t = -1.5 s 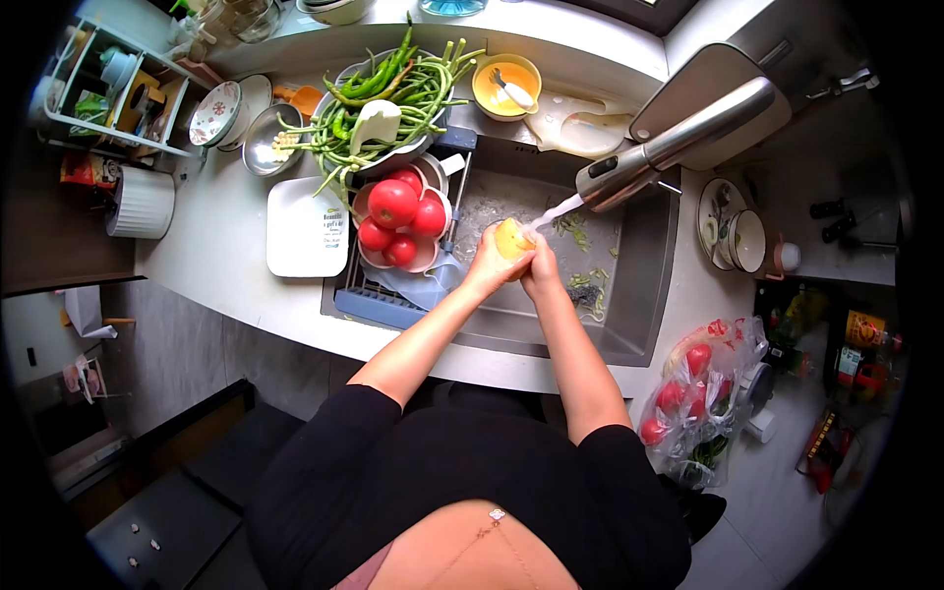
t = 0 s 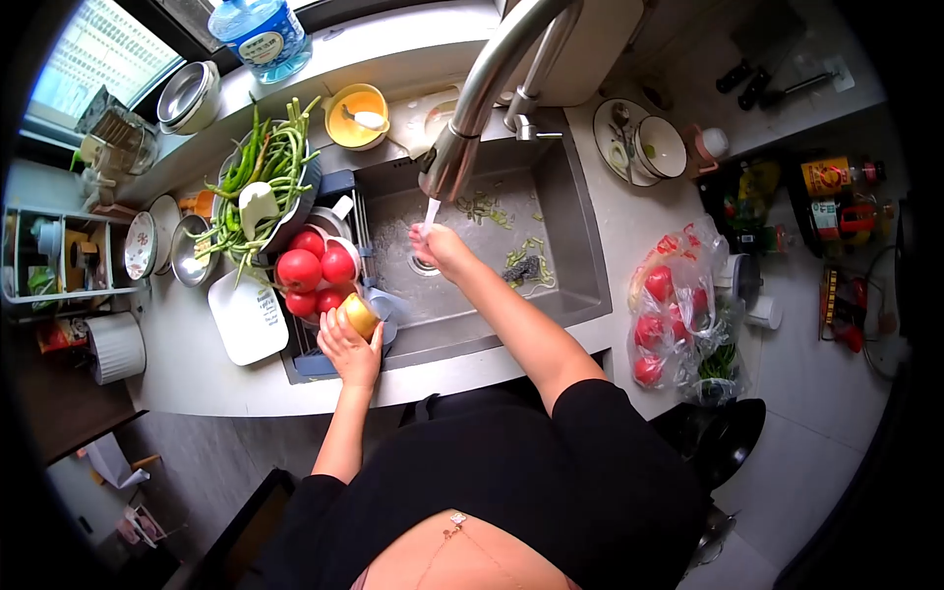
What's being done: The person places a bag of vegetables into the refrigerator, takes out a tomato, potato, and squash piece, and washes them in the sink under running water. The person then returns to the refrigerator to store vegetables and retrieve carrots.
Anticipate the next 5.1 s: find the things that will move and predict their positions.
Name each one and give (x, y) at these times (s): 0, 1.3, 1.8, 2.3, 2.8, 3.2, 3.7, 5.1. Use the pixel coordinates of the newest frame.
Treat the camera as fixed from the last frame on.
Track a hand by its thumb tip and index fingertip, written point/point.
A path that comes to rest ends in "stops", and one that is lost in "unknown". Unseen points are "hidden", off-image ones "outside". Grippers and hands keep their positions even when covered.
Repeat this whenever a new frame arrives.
yellow potato: (358, 314) hidden hidden hidden hidden hidden (582, 392) hidden
clear bag of tomatoes: (662, 322) (666, 318) (667, 318) (681, 317) (654, 324) (617, 301) (590, 303) (435, 571)
clear bag of green vegetables: (717, 364) (717, 364) (717, 364) (717, 364) (717, 364) (717, 351) (710, 343) outside
left hand: (380, 327)/(342, 309) (645, 334)/(665, 310) (712, 271)/(707, 268) (676, 366)/(709, 299) (700, 312)/(693, 322) (674, 268)/(664, 291) (649, 273)/(644, 284) outside
right hand: (419, 227)/(414, 227) (685, 367)/(694, 367) (675, 369)/(704, 359) (697, 353)/(705, 347) (725, 390)/(747, 365) (731, 359)/(738, 332) (726, 367)/(723, 356) outside

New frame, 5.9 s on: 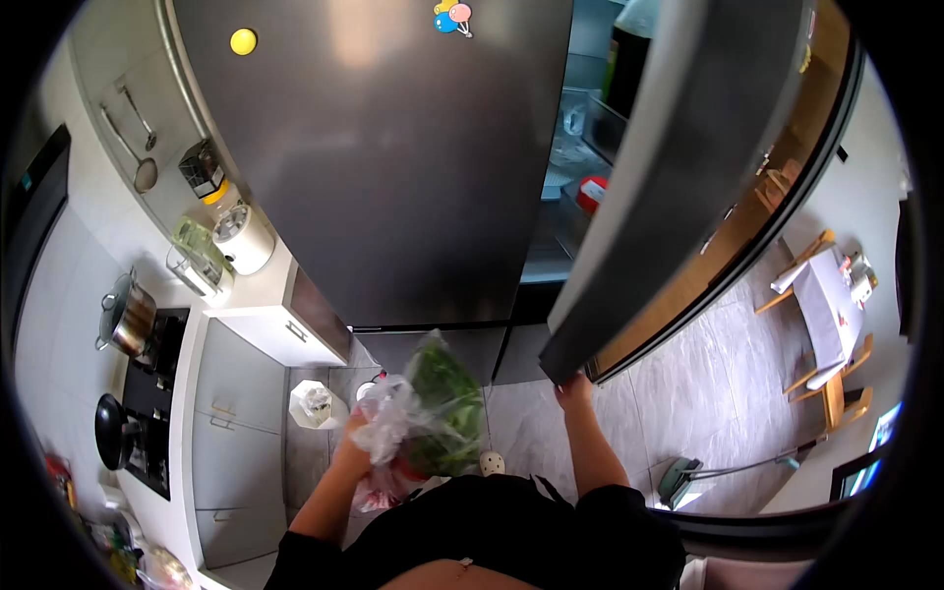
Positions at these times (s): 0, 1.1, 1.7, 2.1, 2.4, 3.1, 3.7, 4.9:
clear bag of tomatoes: (386, 465) (621, 101) (601, 43) (596, 65) stops
clear bag of green vegetables: (440, 406) (631, 31) (538, 31) (540, 44) (549, 44) (559, 52) stops
grey refrigerator door: (686, 192) (791, 215) (810, 206) (805, 223) (787, 235) (776, 225) (774, 228) (747, 203)
translucent printed plastic grocery bag: hidden hidden (590, 131) (590, 131) (590, 131) (562, 129) stops
left hand: (374, 417)/(389, 407) (578, 15)/(584, 22) outside (583, 16)/(566, 17) (619, 39)/(584, 25) (576, 176)/(579, 161) (564, 164)/(553, 149) (453, 402)/(460, 383)
right hand: (572, 370)/(570, 365) (716, 389)/(705, 381) (728, 380)/(722, 367) (723, 379)/(715, 369) (717, 373)/(709, 364) (710, 377)/(702, 368) (705, 391)/(698, 386) (681, 408)/(679, 397)

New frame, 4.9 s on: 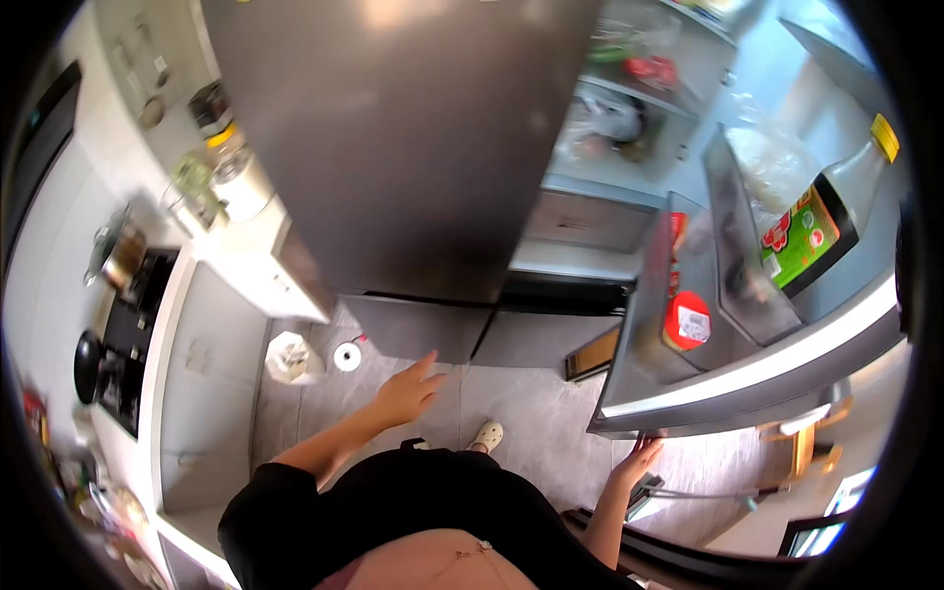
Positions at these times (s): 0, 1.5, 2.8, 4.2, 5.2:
grey refrigerator door: (774, 251) (691, 179) (813, 248) stops
translucent printed plastic grocery bag: (597, 121) hidden (613, 122) (621, 154) (621, 159)
left hand: (434, 396)/(445, 377) (367, 413)/(368, 397) (593, 155)/(583, 149) (585, 194)/(568, 168) (612, 145)/(604, 138)
right hand: (661, 441)/(661, 427) (556, 311)/(533, 296) (599, 441)/(600, 441) (592, 188)/(594, 156) (603, 147)/(606, 146)

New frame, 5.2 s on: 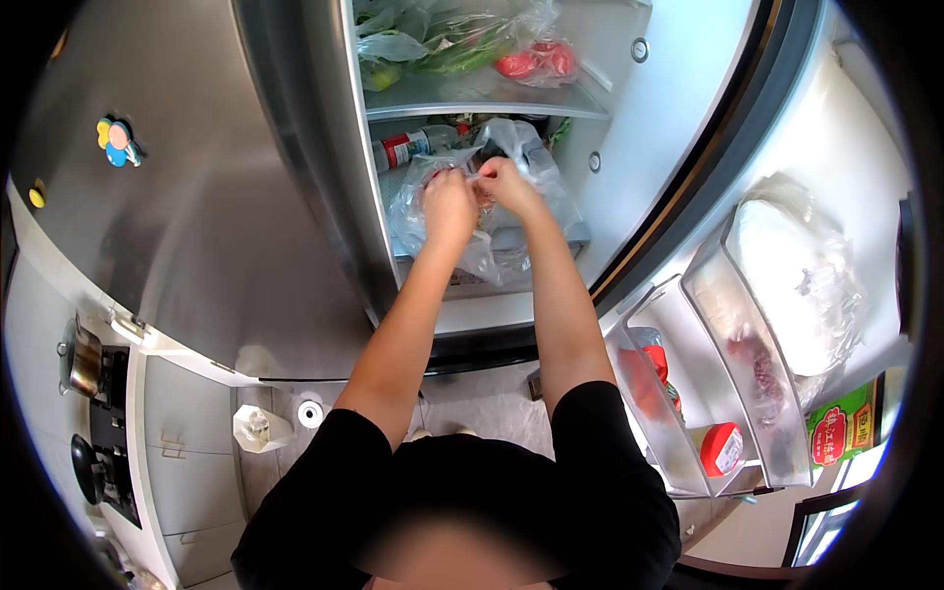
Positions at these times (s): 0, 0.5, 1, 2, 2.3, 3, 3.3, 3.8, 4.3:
left hand: (473, 181)/(464, 174) (458, 186)/(453, 183) (421, 210)/(420, 194) (432, 227)/(417, 208) (432, 244)/(411, 206) (447, 241)/(426, 191) (443, 240)/(425, 191) (420, 227)/(416, 193) (452, 220)/(448, 208)
right hand: (477, 177)/(482, 175) (466, 180)/(474, 175) (503, 159)/(509, 150) (470, 229)/(481, 216) (467, 226)/(473, 216) (473, 233)/(457, 207) (462, 234)/(449, 216) (501, 199)/(506, 193) (479, 220)/(484, 215)

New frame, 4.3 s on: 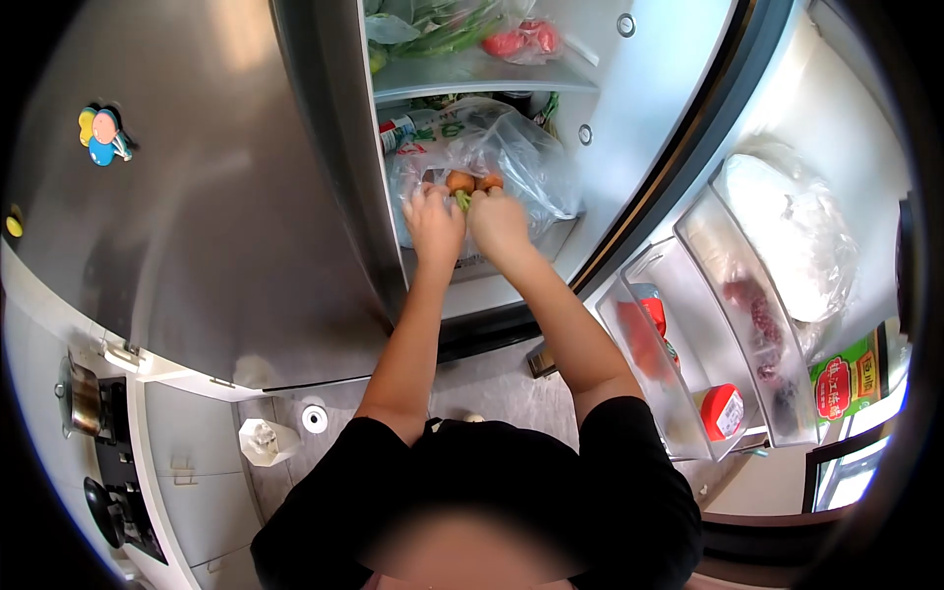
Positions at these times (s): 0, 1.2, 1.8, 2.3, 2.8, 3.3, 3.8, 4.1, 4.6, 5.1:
grey refrigerator door: (770, 273) (770, 273) (770, 273) (770, 273) (770, 273) (770, 273) (773, 288) (768, 304) (624, 345) (551, 186)
translucent printed plastic grocery bag: (484, 165) (492, 163) (491, 181) (494, 182) (486, 187) (507, 214) (507, 214) (507, 214) hidden hidden
bunch of carrots: (472, 184) (450, 187) (446, 154) (447, 150) (581, 426) (650, 558) (645, 563) (642, 562) (634, 576) outside
left hand: (450, 204)/(445, 192) (447, 210)/(439, 189) (449, 203)/(443, 180) (451, 201)/(445, 181) (451, 219)/(439, 192) (691, 548)/(713, 536) (744, 443)/(745, 402) (744, 459)/(740, 419) (595, 525)/(599, 478) (442, 353)/(435, 319)
right hand: (478, 201)/(482, 196) (450, 202)/(465, 208) (499, 123)/(512, 145) (562, 98)/(570, 117) (677, 392)/(676, 388) (661, 545)/(658, 542) (663, 572)/(658, 570) (662, 571)/(654, 573) (654, 585)/(647, 586) outside

